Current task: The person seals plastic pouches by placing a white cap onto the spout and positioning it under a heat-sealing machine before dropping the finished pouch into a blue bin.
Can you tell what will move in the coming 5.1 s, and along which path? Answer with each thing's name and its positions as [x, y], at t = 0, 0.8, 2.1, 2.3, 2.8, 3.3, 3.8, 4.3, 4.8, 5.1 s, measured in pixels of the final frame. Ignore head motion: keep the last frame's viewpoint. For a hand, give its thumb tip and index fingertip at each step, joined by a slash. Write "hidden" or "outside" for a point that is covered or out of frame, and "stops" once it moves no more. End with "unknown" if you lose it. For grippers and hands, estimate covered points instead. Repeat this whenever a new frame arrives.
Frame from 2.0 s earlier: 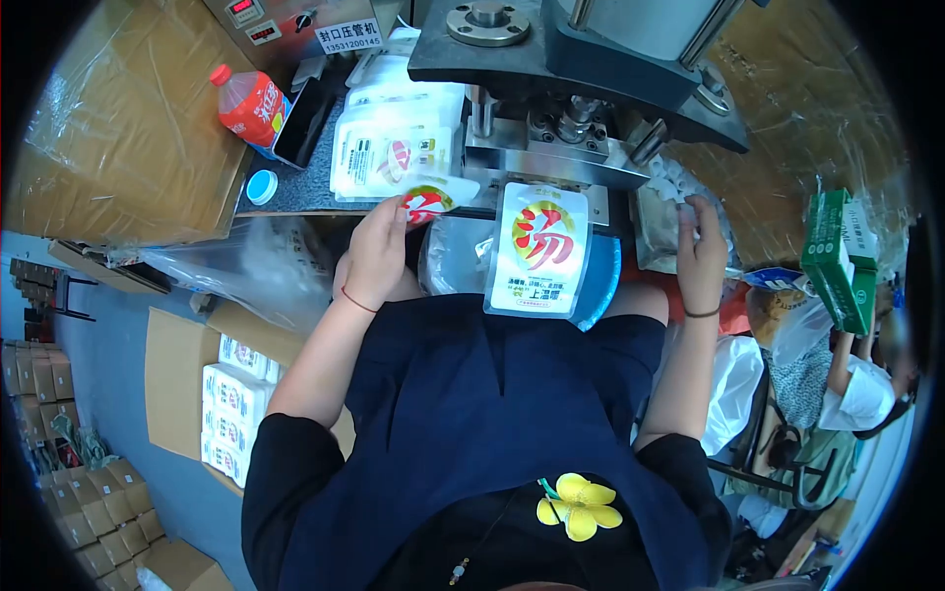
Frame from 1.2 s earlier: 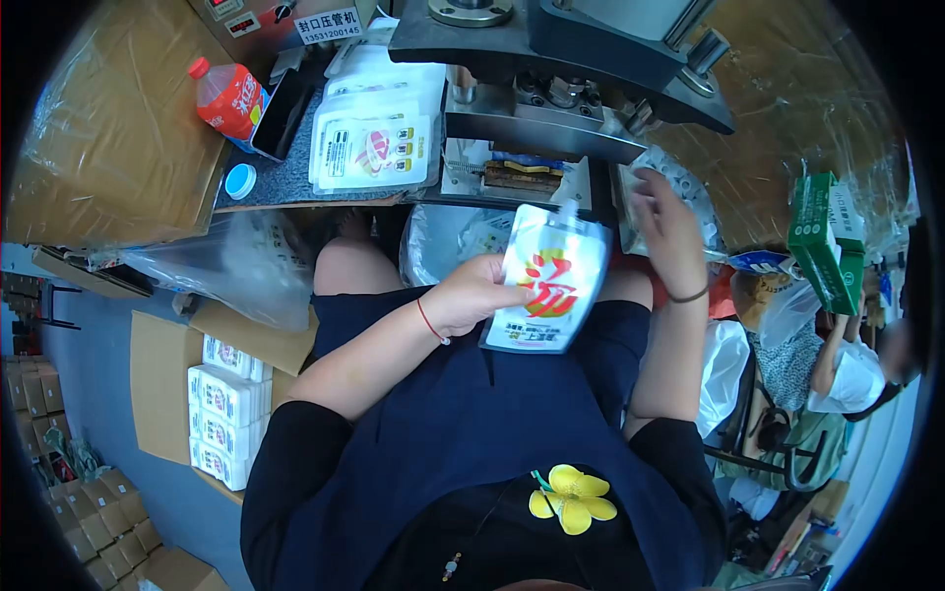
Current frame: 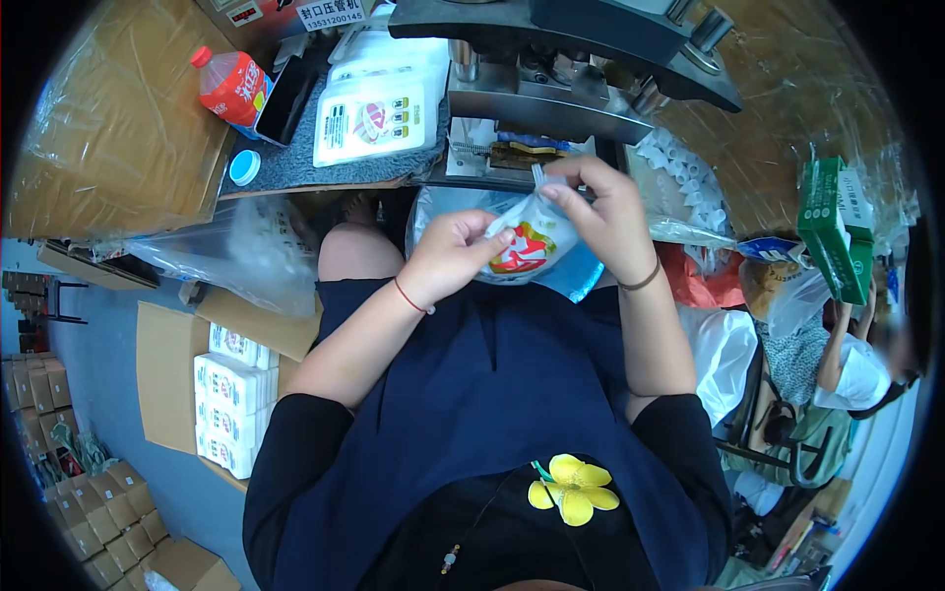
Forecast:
printed white plastic pouch: [527, 242] [529, 216] hidden hidden hidden hidden hidden hidden hidden hidden
printed white plastic pouch: [371, 124] [371, 124] [530, 240] [526, 216] [524, 212] hidden hidden hidden hidden hidden
printed white plastic pouch: hidden hidden [366, 122] [366, 122] [404, 169] [535, 262] [526, 217] [527, 218] hidden hidden
printed white plastic pouch: hidden hidden hidden hidden hidden [374, 135] [374, 135] [393, 171] [539, 260] [555, 278]
white plastic spout cap: hidden hidden hidden hidden [627, 198] [575, 197] hidden hidden hidden hidden
white plastic spout cap: hidden hidden hidden hidden hidden hidden hidden [670, 181] [578, 188] [588, 207]
left hand: [511, 233]/[515, 237] [489, 183]/[480, 165] [524, 239]/[534, 230] [523, 204]/[529, 199] [398, 189]/[394, 162] [529, 253]/[538, 260] [522, 210]/[532, 203] [395, 187]/[396, 162] [531, 251]/[537, 258] [548, 274]/[551, 279]
right hand: [550, 189]/[553, 178] [651, 180]/[655, 166] [650, 163]/[654, 163] [638, 179]/[640, 171] [625, 195]/[623, 188] [580, 196]/[570, 184] [648, 188]/[646, 167] [669, 185]/[670, 171] [572, 189]/[570, 181] [592, 207]/[595, 201]

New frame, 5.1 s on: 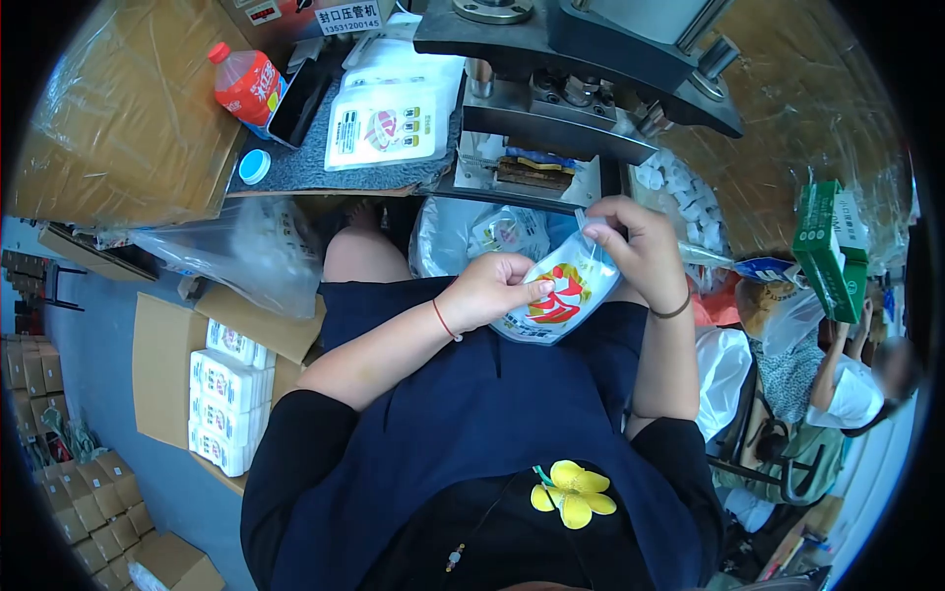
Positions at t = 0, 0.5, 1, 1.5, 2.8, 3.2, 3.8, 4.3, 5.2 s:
printed white plastic pouch: [558, 291] [543, 261] [543, 234] [543, 234] hidden hidden hidden hidden hidden
printed white plastic pouch: [382, 130] [382, 130] [379, 129] [498, 225] [533, 231] hidden hidden hidden hidden
printed white plastic pouch: hidden hidden hidden [386, 135] [402, 180] [531, 252] [538, 247] [533, 228] hidden
printed white plastic pouch: hidden hidden hidden hidden hidden [387, 134] [387, 134] [382, 132] [566, 302]
white plastic spout cap: [591, 225] [560, 188] hidden hidden hidden hidden hidden hidden hidden
white plastic spout cap: hidden hidden hidden hidden [669, 202] [566, 200] [552, 169] hidden hidden
left hand: [549, 288]/[552, 292] [538, 269]/[550, 254] [425, 151]/[397, 108] [482, 237]/[480, 232] [411, 201]/[412, 166] [518, 257]/[511, 254] [535, 251]/[546, 239] [415, 171]/[407, 135] [549, 284]/[556, 290]
right hand: [595, 224]/[598, 219] [652, 202]/[649, 178] [647, 201]/[646, 185] [592, 207]/[591, 196] [665, 209]/[677, 198] [584, 206]/[584, 201] [660, 201]/[667, 182] [654, 200]/[657, 182] [601, 226]/[599, 221]

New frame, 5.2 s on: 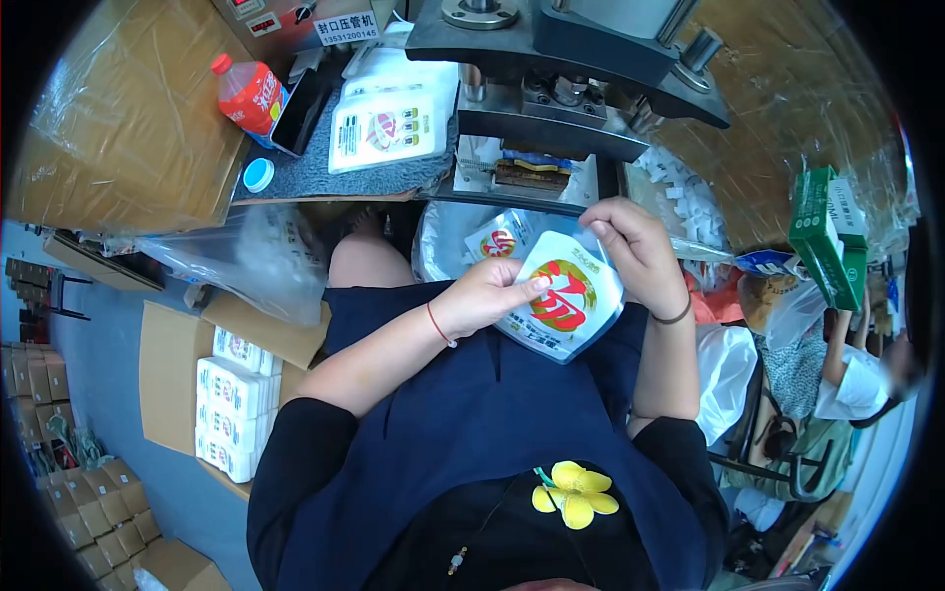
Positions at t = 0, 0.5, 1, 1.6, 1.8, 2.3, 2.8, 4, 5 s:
printed white plastic pouch: [561, 295] [563, 283] [525, 223] [524, 239] [524, 239] hidden hidden hidden hidden
printed white plastic pouch: [382, 131] [382, 131] [382, 131] [451, 192] [518, 226] [556, 262] [533, 250] hidden hidden
printed white plastic pouch: hidden hidden hidden [404, 160] [404, 160] [404, 160] [404, 160] [543, 260] [527, 233]
printed white plastic pouch: hidden hidden hidden hidden hidden hidden hidden [388, 130] [382, 151]
white plastic spout cap: hidden hidden hidden hidden [593, 176] [586, 207] [548, 179] hidden hidden
left hand: [547, 282]/[555, 288] [550, 288]/[561, 295] [526, 220]/[531, 204] [430, 206]/[431, 203] [495, 236]/[496, 231] [539, 257]/[543, 263] [527, 248]/[537, 234] [531, 255]/[538, 263] [423, 181]/[419, 144]
right hand: [596, 222]/[593, 218] [601, 226]/[595, 223] [650, 201]/[653, 186] [611, 217]/[629, 210] [598, 186]/[596, 173] [595, 197]/[595, 200] [671, 209]/[682, 193] [573, 192]/[580, 194] [645, 193]/[649, 170]

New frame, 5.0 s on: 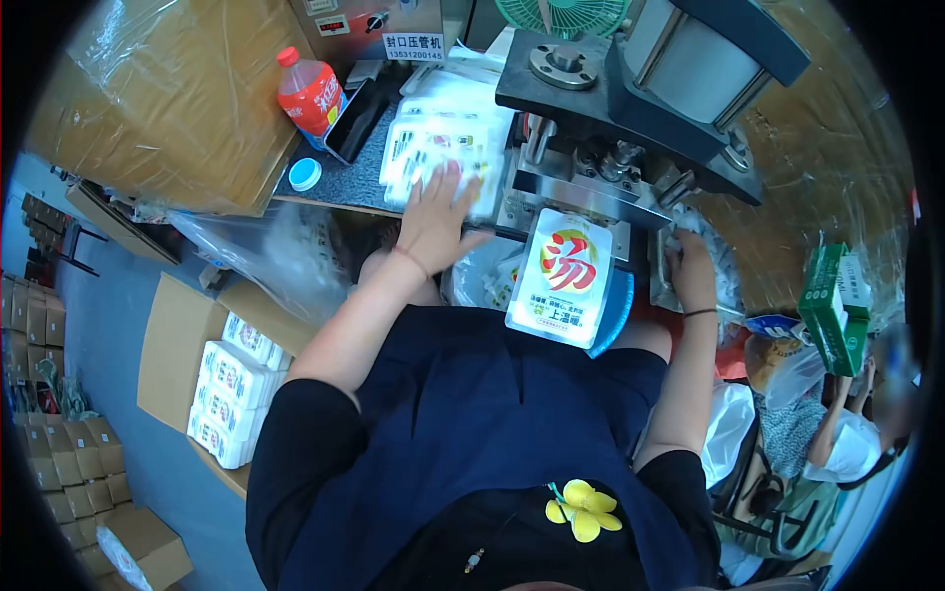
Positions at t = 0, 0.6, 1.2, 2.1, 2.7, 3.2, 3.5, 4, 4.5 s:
printed white plastic pouch: [440, 177] [578, 290] [566, 277] [570, 288] hidden hidden hidden hidden hidden
printed white plastic pouch: hidden [441, 155] [441, 155] [536, 250] [460, 192] [476, 209] [525, 249] [588, 327] [562, 275]
white plastic spout cap: hidden hidden hidden [608, 251] [613, 271] [595, 530] [618, 262] [616, 273] hidden
left hand: [471, 212]/[472, 175] [558, 294]/[558, 291] [562, 273]/[573, 266] [515, 260]/[514, 248] [437, 209]/[441, 188] [449, 215]/[461, 199] [508, 260]/[506, 253] [577, 330]/[584, 329] [556, 251]/[555, 240]
right hand: [672, 250]/[678, 229] [614, 250]/[611, 246] [678, 250]/[686, 227] [617, 256]/[617, 253] [623, 273]/[625, 274] [583, 480]/[611, 455] [628, 266]/[634, 259] [637, 254]/[640, 250] [667, 276]/[670, 272]

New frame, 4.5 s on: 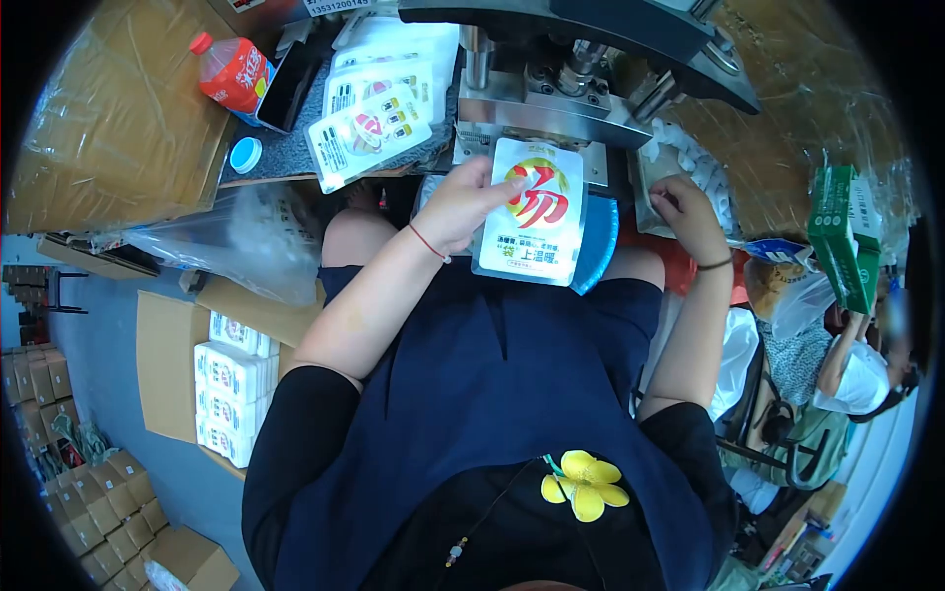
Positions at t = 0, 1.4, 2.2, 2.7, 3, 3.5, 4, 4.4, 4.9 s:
printed white plastic pouch: [369, 134] [574, 270] [532, 212] [532, 212] hidden hidden hidden hidden hidden
printed white plastic pouch: hidden [381, 102] [365, 100] [494, 187] [554, 269] [533, 216] [544, 230] [544, 230] hidden
printed white plastic pouch: hidden hidden hidden [375, 101] [375, 101] [375, 101] [390, 139] [512, 211] [558, 252]
left hand: [522, 184]/[520, 172] [560, 259]/[570, 267] [419, 104]/[390, 66] [466, 202]/[466, 197] [540, 243]/[547, 247] [533, 205]/[542, 192] [411, 170]/[412, 133] [494, 220]/[488, 213] [548, 259]/[558, 249]
right hand: [654, 199]/[656, 195] [610, 207]/[604, 197] [663, 177]/[665, 158] [580, 198]/[580, 184] [587, 181]/[589, 181] [664, 189]/[669, 173] [693, 188]/[693, 170] [586, 180]/[584, 172] [657, 173]/[657, 156]

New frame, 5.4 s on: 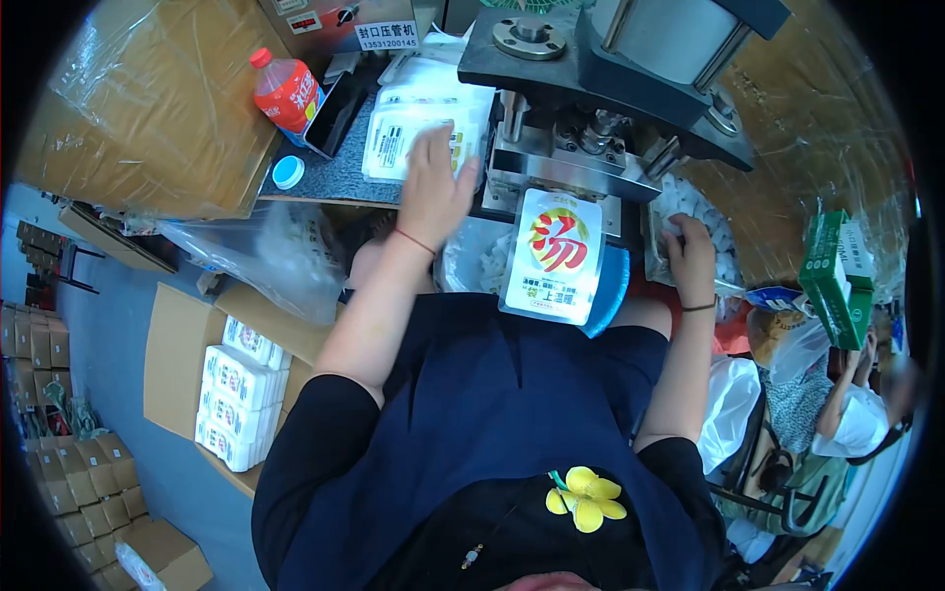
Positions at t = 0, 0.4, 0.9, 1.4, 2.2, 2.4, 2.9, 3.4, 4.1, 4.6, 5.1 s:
printed white plastic pouch: [418, 148] [480, 214] [576, 303] [555, 256] [554, 270] hidden hidden hidden hidden hidden hidden
printed white plastic pouch: hidden [419, 141] [419, 141] [419, 141] [525, 247] [562, 293] [553, 254] [550, 255] hidden hidden hidden
printed white plastic pouch: hidden hidden hidden hidden [418, 142] [418, 142] [418, 142] [430, 195] [574, 308] [554, 257] [553, 256]
printed white plastic pouch: hidden hidden hidden hidden hidden hidden hidden hidden [417, 141] [417, 141] [428, 188]
white plastic spout cap: hidden hidden hidden hidden [585, 212] [594, 230] hidden hidden hidden hidden hidden
left hand: [477, 161]/[452, 129] [463, 225]/[466, 217] [568, 307]/[577, 307] [540, 240]/[544, 222] [524, 259]/[517, 257] [553, 280]/[559, 286] [549, 246]/[556, 236] [450, 213]/[453, 183] [568, 302]/[575, 306] [545, 233]/[546, 226] [439, 204]/[444, 190]
right hand: [670, 233]/[676, 220] [615, 248]/[615, 238] [606, 244]/[600, 240] [669, 231]/[672, 219] [584, 225]/[586, 216] [600, 233]/[596, 227] [677, 236]/[686, 226] [703, 230]/[704, 219] [609, 237]/[603, 233] [665, 231]/[668, 220] [673, 231]/[679, 221]

